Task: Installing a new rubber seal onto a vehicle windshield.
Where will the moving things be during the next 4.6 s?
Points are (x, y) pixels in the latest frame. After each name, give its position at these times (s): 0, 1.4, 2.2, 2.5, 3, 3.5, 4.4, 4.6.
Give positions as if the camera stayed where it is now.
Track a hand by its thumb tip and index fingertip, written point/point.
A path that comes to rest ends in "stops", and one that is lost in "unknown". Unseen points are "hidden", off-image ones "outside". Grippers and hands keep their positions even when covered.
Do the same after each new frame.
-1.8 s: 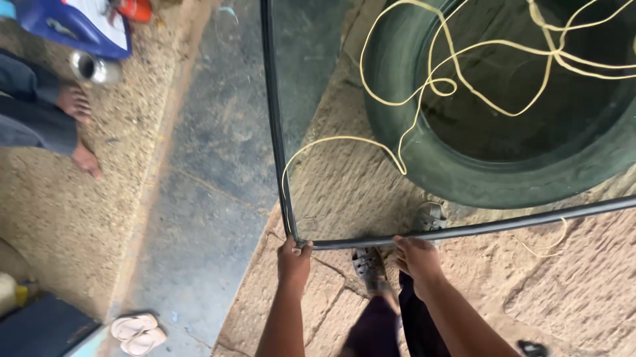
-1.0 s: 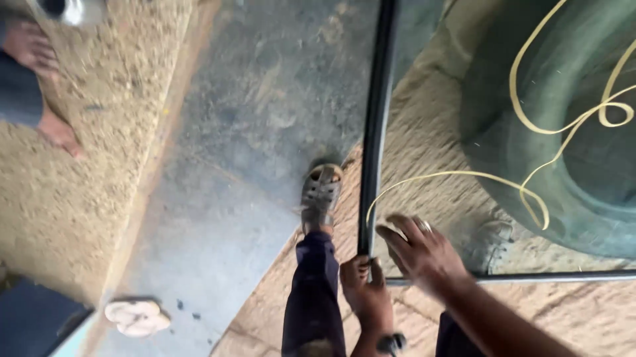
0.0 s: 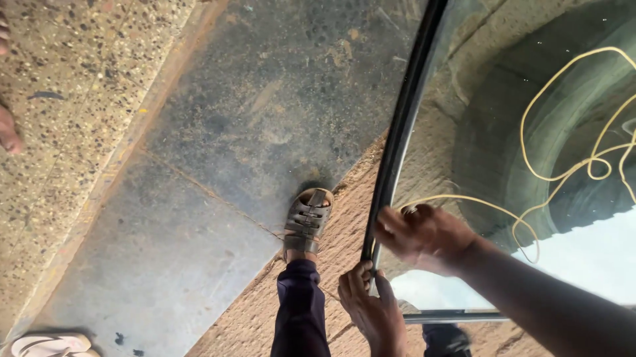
long yellow cord: (566, 174) (563, 167) (598, 158) outside outside (633, 4) outside outside
left hand: (378, 273)/(371, 267) (382, 259)/(375, 253) (399, 248)/(382, 231) (401, 217)/(383, 204) (384, 201)/(378, 203) (380, 192)/(375, 202) (385, 190)/(381, 186) (386, 188)/(384, 184)
right hand: (395, 237)/(382, 223) (400, 229)/(386, 216) (457, 215)/(462, 186) (511, 202)/(514, 192) (582, 159)/(595, 155) outside outside outside

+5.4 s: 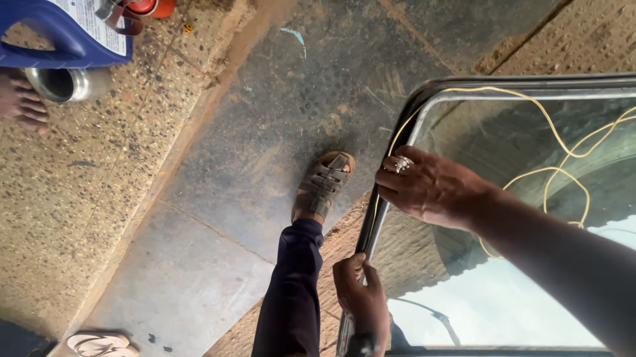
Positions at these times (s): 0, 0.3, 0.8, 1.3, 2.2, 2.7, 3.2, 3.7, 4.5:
long yellow cord: (552, 171) (556, 167) (552, 168) (550, 171) (582, 137) (624, 112) outside (626, 152) outside
left hand: (367, 262)/(362, 257) (373, 261)/(363, 257) (374, 257)/(363, 253) (384, 237)/(372, 226) (415, 196)/(390, 176) (436, 170)/(405, 146) (430, 142)/(416, 123) (453, 93)/(459, 78) (464, 91)/(461, 73)
right hand: (420, 183)/(389, 181) (406, 180)/(391, 180) (396, 210)/(388, 204) (400, 205)/(385, 195) (430, 139)/(407, 140) (437, 110)/(429, 98) (486, 91)/(460, 77) (543, 78)/(497, 81) (529, 95)/(519, 82)

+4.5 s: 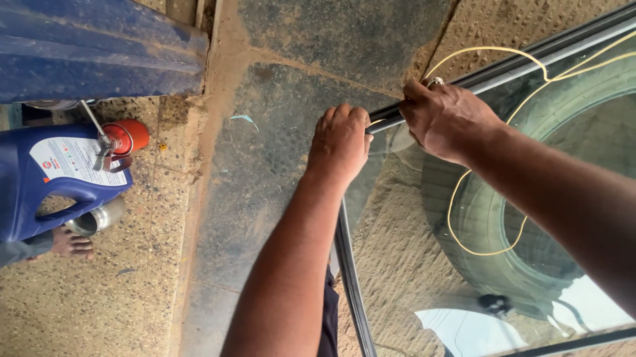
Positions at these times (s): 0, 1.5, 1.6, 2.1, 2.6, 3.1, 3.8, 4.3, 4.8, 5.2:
long yellow cord: (512, 119) (545, 100) (546, 104) (514, 162) (510, 164) (502, 163) (496, 165) (494, 167) (490, 167) (488, 167)
left hand: (369, 137)/(361, 123) (374, 139)/(366, 123) (377, 139)/(369, 122) (409, 132)/(398, 113) (456, 97)/(454, 90) (468, 102)/(460, 84) (469, 102)/(462, 80) (480, 98)/(479, 78) (516, 82)/(512, 61) (521, 80)/(517, 62)
right hand: (418, 124)/(410, 114) (402, 122)/(393, 104) (420, 121)/(405, 100) (481, 83)/(465, 86) (486, 80)/(469, 81) (508, 86)/(488, 70) (503, 99)/(491, 64) (548, 69)/(537, 55) (577, 57)/(539, 46) (564, 54)/(545, 32)

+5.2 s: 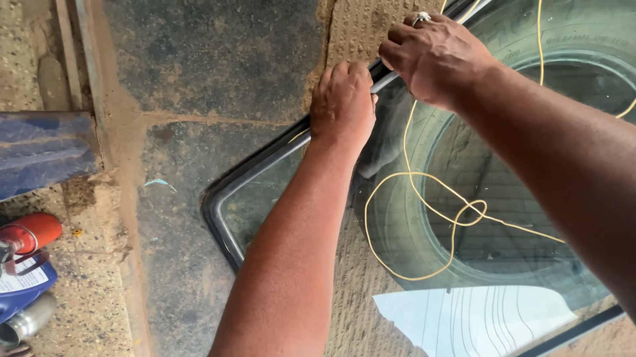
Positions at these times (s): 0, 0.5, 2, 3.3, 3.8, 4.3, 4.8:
long yellow cord: (411, 173) (413, 170) (634, 96) stops
left hand: (373, 95)/(364, 78) (347, 120)/(325, 98) (274, 173)/(254, 158) (348, 132)/(331, 103) (396, 291)/(384, 245) unknown
right hand: (406, 60)/(383, 42) (404, 56)/(384, 42) (445, 228)/(456, 175) unknown

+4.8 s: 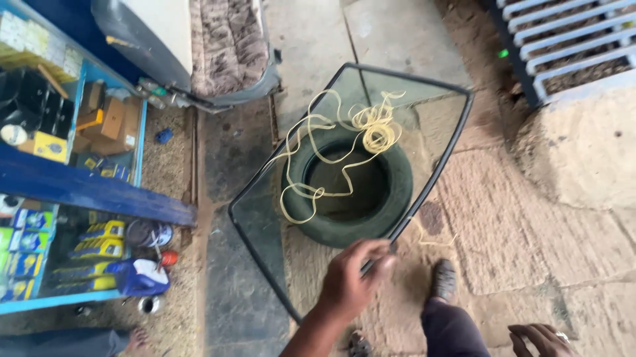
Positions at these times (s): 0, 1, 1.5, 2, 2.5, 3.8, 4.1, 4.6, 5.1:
left hand: (391, 257)/(384, 241) outside outside outside outside (252, 44)/(256, 56) (276, 112)/(281, 118) (288, 153)/(288, 161) (289, 151)/(291, 151)

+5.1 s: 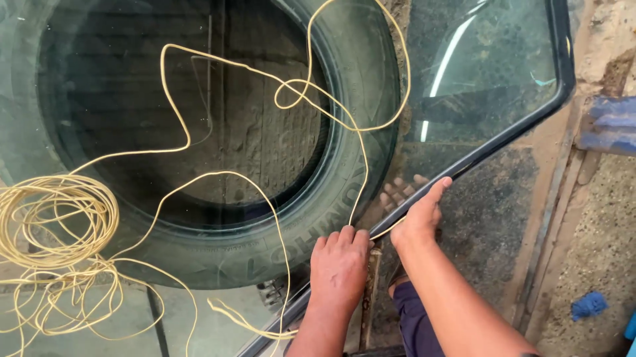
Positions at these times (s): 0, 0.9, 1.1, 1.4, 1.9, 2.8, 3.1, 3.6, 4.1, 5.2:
long yellow cord: (199, 178) (192, 184) (190, 186) (192, 185) (224, 166) (213, 172) (196, 198) (208, 195) (210, 193) (186, 207)
glass windshield with black rubber seal: (229, 129) (228, 140) (230, 145) (228, 145) (239, 115) (228, 122) (193, 170) (193, 190) (183, 202) (218, 179)
left hand: (367, 246)/(363, 244) (317, 279)/(332, 271) (311, 278)/(323, 265) (311, 271)/(316, 257) (340, 261)/(338, 254) (327, 254)/(330, 244) (254, 341)/(273, 307) (217, 351)/(257, 312) outside/(215, 346) (368, 242)/(361, 217)
right hand: (450, 181)/(418, 178) (454, 172)/(416, 179) (457, 172)/(419, 178) (453, 170)/(416, 177) (457, 167)/(417, 174) (455, 161)/(419, 162) (452, 163)/(417, 165) (462, 167)/(436, 173) (452, 164)/(432, 170) (434, 193)/(420, 196)

